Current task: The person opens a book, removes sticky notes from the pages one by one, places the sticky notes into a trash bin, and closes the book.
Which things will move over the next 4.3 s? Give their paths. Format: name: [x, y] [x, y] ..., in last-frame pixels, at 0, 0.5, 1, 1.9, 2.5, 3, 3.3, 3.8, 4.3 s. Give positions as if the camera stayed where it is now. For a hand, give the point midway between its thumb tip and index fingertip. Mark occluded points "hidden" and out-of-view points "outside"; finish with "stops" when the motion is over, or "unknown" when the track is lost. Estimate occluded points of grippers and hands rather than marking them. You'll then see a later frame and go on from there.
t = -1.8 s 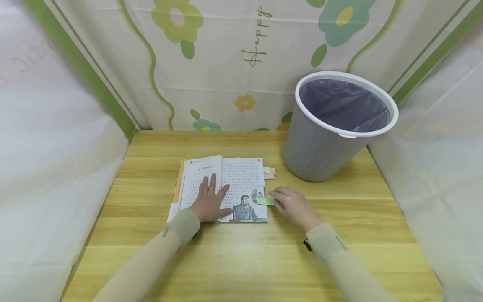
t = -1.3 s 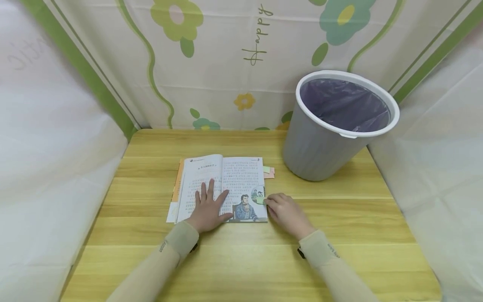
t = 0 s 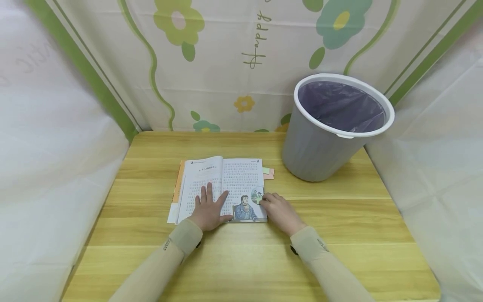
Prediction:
narrow green sticky note: [260, 200] [260, 200] [259, 199] [259, 198] [261, 197] [265, 194] [277, 184] [299, 159] [334, 122]
right hand: [263, 206] [262, 204] [262, 203] [262, 202] [264, 203] [267, 197] [277, 186] [307, 163] [346, 125]

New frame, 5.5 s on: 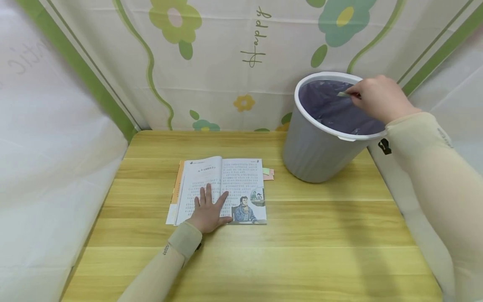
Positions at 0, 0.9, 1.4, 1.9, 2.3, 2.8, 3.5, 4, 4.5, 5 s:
right hand: [352, 93] [349, 100] [360, 90] [371, 78] [370, 88] [358, 111] [333, 148] [310, 174] [294, 189] [276, 202]

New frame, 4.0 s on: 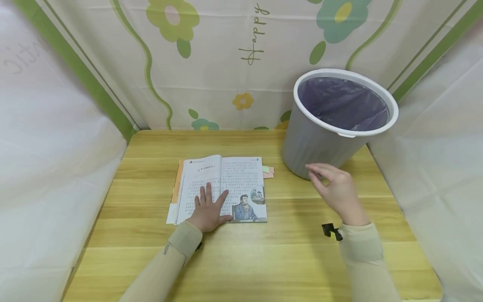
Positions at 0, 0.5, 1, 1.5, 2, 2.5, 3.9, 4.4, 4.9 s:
right hand: [310, 171] [294, 187] [276, 200] [267, 198] [263, 197] [261, 195] [220, 203] [212, 207] [205, 212]

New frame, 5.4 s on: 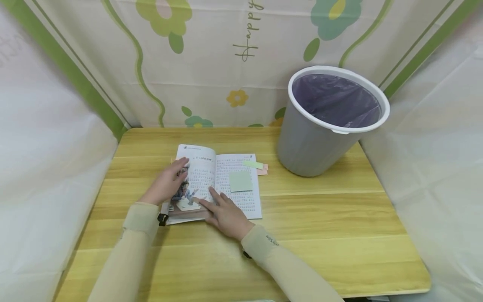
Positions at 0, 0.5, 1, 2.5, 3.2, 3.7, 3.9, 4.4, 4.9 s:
left hand: [186, 166] [207, 173] [209, 175] [224, 188] stops
right hand: [199, 210] [203, 212] [227, 197] [234, 187] [234, 187] [235, 186] [235, 185] [237, 182] [238, 179]

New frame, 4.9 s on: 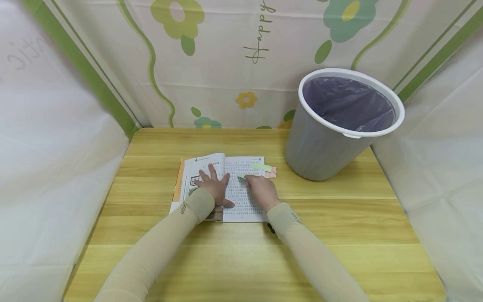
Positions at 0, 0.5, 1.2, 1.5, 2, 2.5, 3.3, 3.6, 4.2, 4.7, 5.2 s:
square pale green sticky note: [244, 179] [244, 177] [246, 174] [247, 173] [249, 169] [254, 162] [278, 136] [299, 124] [342, 101] [344, 93] [338, 95]
right hand: [246, 181] [247, 179] [250, 175] [252, 174] [253, 170] [257, 162] [287, 138] [310, 123] [356, 98] [355, 89] [350, 91]

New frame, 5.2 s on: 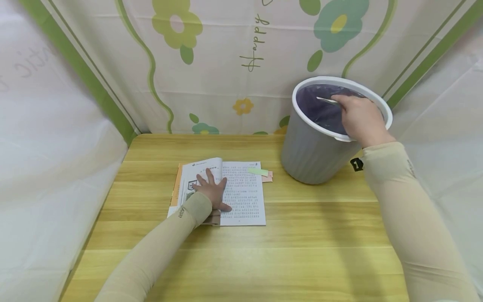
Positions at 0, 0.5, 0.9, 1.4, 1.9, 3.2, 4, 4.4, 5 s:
square pale green sticky note: [328, 101] [323, 104] [319, 123] stops
right hand: [340, 97] [335, 102] [333, 110] [334, 105] [340, 94] [296, 155] [272, 185] [267, 184] [261, 183]

